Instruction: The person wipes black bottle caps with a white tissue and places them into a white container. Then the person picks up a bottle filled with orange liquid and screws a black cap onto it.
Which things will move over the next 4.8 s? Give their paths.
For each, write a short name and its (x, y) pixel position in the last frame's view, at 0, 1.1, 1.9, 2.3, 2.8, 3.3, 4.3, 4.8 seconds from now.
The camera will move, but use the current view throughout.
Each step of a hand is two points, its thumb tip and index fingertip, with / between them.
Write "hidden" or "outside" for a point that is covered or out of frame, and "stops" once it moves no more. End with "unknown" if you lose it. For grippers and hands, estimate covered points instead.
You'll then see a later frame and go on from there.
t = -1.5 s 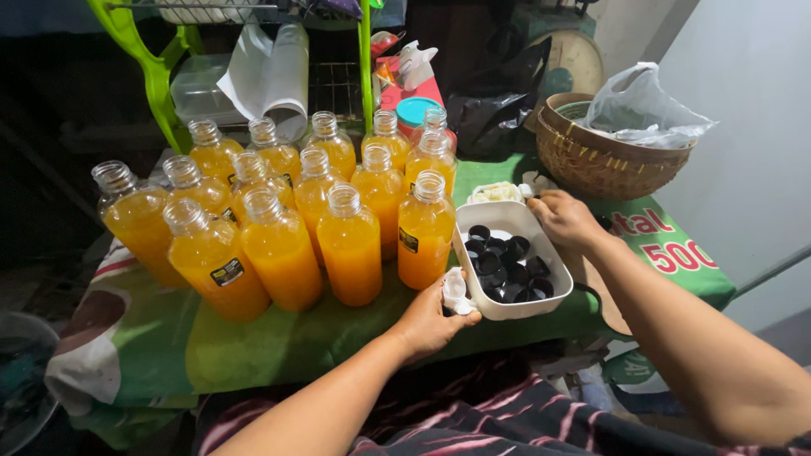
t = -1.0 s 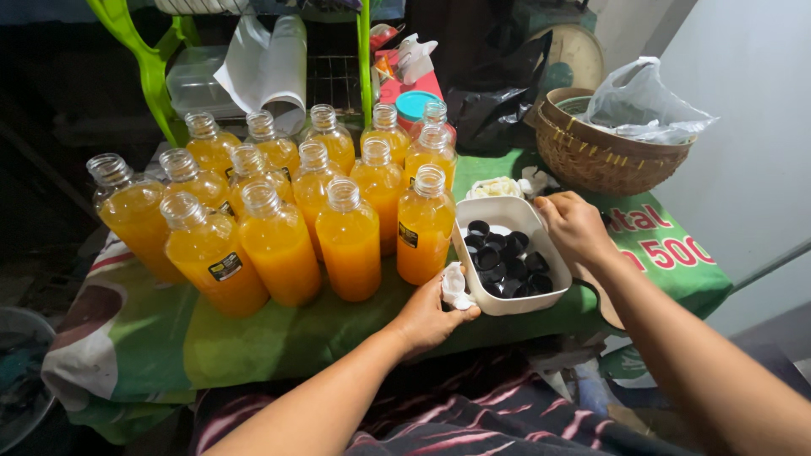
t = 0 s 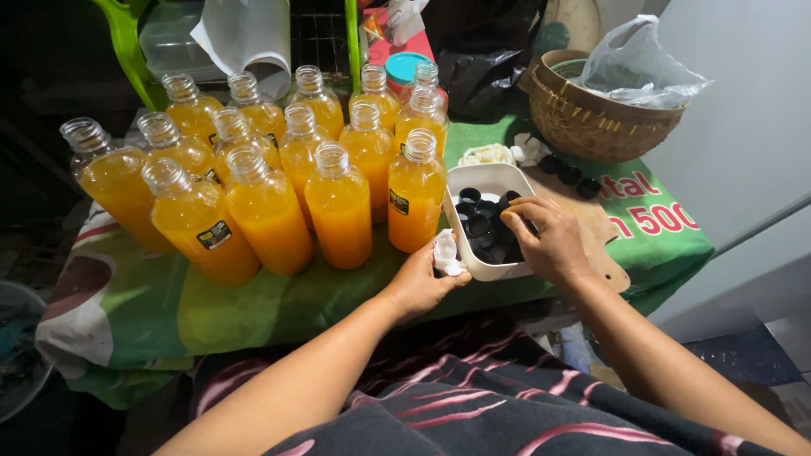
black bottle cap: (588, 187) (580, 189) (527, 222) hidden hidden hidden hidden hidden
right hand: (507, 217)/(508, 213) (562, 190)/(570, 188) (509, 218)/(512, 212) (514, 216)/(515, 213) (548, 184)/(559, 176) (542, 181)/(549, 172) (528, 212)/(525, 205) (533, 178)/(548, 154)

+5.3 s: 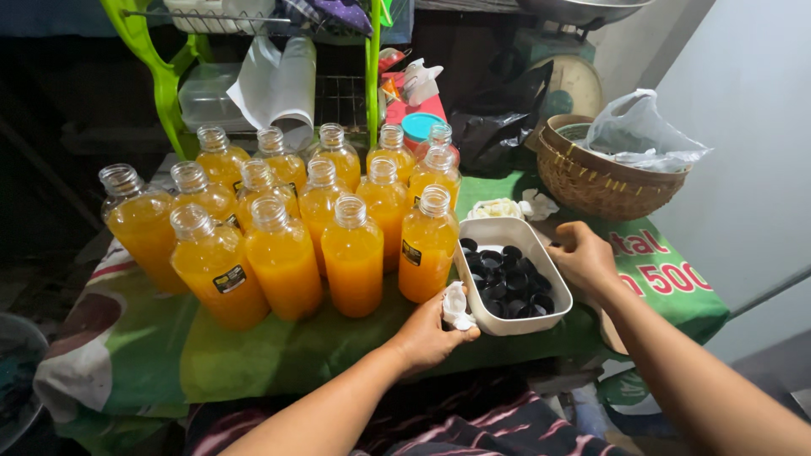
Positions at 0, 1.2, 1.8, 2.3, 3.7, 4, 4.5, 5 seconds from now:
wooden cutting board: (578, 286) (578, 286) (578, 286) (583, 270) (616, 270) (619, 262) (617, 240) (630, 224)
white tissue: (456, 307) (460, 310) (459, 310) (459, 311) (460, 310) (460, 310) (460, 308) (473, 292)
white container of black caps: (511, 275) (507, 281) (508, 280) (514, 279) (515, 279) (516, 278) (520, 281) (541, 286)
black bottle cap: (561, 238) (532, 284) hidden hidden hidden hidden hidden hidden
left hand: (477, 333)/(471, 292) (480, 337)/(472, 294) (480, 336)/(472, 294) (480, 336)/(472, 294) (481, 336)/(474, 297) (480, 336)/(473, 299) (481, 334)/(474, 302) (488, 318)/(470, 298)
right hand: (548, 249)/(564, 232) (552, 264)/(525, 257) (560, 267)/(552, 256) (576, 314)/(601, 302) (628, 328)/(655, 301) (637, 323)/(662, 292) (620, 303)/(652, 279) (625, 284)/(651, 261)

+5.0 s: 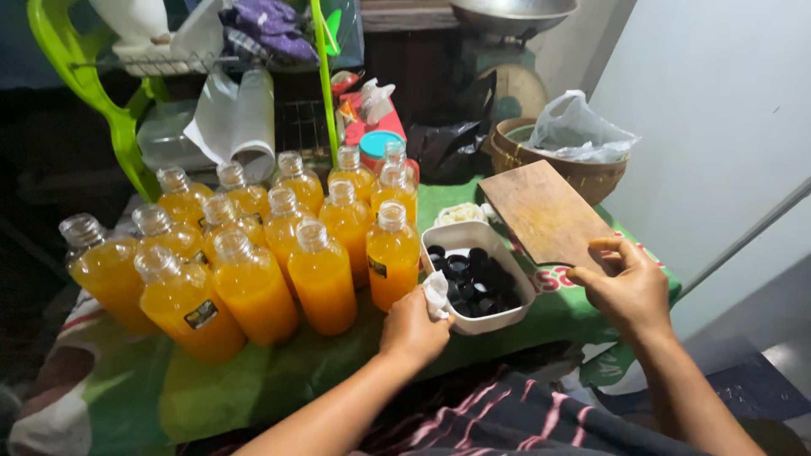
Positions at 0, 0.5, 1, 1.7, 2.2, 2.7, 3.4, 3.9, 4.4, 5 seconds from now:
wooden cutting board: (547, 215) (553, 180) (546, 146) (555, 116) (556, 144) (541, 143) (540, 162) stops
white tissue: (436, 295) (458, 249) (490, 201) (496, 202) (495, 211) (493, 222) (485, 234) (488, 234) (499, 245) (540, 261)
left hand: (452, 318)/(434, 301) (469, 276)/(452, 258) (489, 231)/(476, 214) (496, 233)/(482, 217) (494, 239)/(481, 224) (494, 252)/(478, 234) (495, 263)/(475, 244) (484, 272)/(477, 238) (490, 280)/(481, 287) (433, 328)/(421, 323)
right hand: (572, 271)/(594, 247) (577, 233)/(598, 211) (564, 189)/(576, 179) (588, 128)/(578, 123) (580, 140)/(576, 142) (569, 130)/(565, 136) (565, 165)/(565, 164) (490, 242)/(480, 245) (503, 247)/(491, 241) (548, 252)/(547, 257)

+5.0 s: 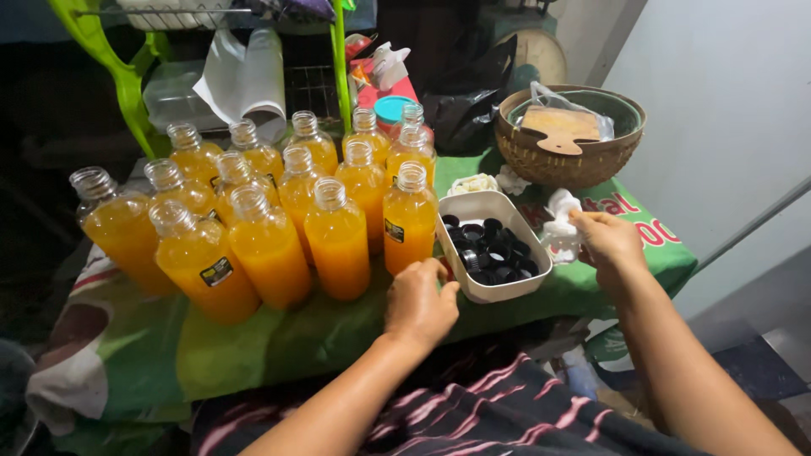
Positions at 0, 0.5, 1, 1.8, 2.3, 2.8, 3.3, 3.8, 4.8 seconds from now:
white tissue: (560, 222) (512, 224) (548, 205) (546, 233) stops
black bottle cap: hidden hidden hidden (467, 269) (476, 211) (427, 156) (412, 165) (415, 170) (412, 164)
left hand: (454, 285)/(442, 281) (446, 267)/(388, 221) (437, 238)/(374, 205) (438, 227)/(375, 181) (433, 223)/(384, 178) stops
right hand: (569, 213)/(566, 219) (523, 226)/(525, 214) (565, 210)/(565, 202) (480, 277)/(460, 256) (482, 203)/(476, 189) (433, 167)/(421, 141) (418, 184)/(395, 152) (412, 180)/(399, 157) (404, 184)/(403, 155)

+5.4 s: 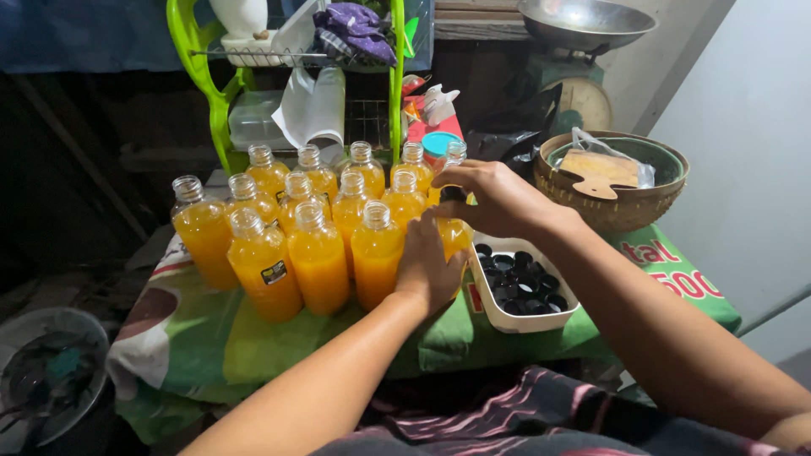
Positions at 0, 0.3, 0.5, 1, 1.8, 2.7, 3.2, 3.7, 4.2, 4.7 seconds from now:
right hand: (442, 216)/(437, 188) (447, 216)/(434, 191) (451, 214)/(436, 195) (447, 215)/(435, 190) (443, 203)/(445, 187) (457, 200)/(432, 187) (434, 214)/(433, 186) (453, 208)/(438, 192) (444, 206)/(437, 184) (456, 208)/(435, 192)

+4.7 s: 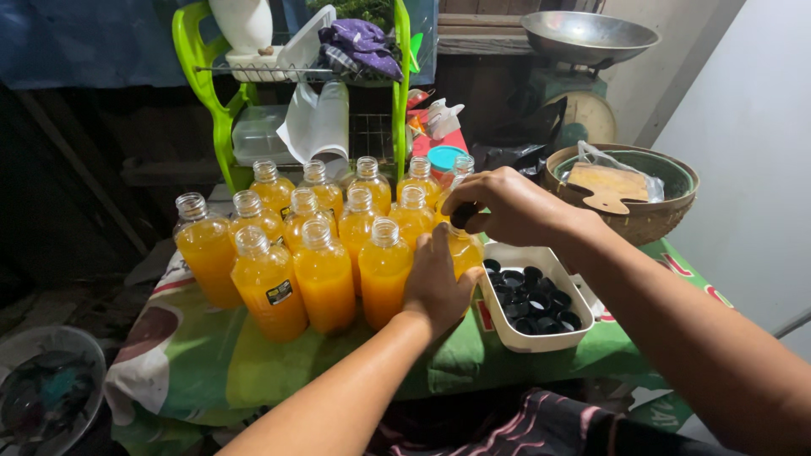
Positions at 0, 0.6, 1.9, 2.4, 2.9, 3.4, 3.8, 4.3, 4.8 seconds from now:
white container of black caps: (533, 296) (533, 296) (533, 296) (533, 296) (529, 294) (603, 292) (623, 294) (638, 295) (638, 295)
bottle of orange liquid: (464, 255) (463, 258) (460, 262) (451, 268) stops
left hand: (478, 272)/(443, 224) (480, 272)/(449, 224) (478, 278)/(432, 221) (461, 329)/(424, 282) (453, 339)/(417, 288) (451, 342)/(416, 289) (451, 343)/(415, 289) (479, 352)/(469, 334) (520, 357)/(509, 321)
right hand: (470, 227)/(448, 210) (446, 228)/(471, 207) (452, 241)/(462, 203) (530, 265)/(542, 251) (573, 298)/(581, 295) (653, 298)/(658, 288) (670, 290)/(681, 277) (594, 270)/(595, 263) (528, 267)/(537, 248)

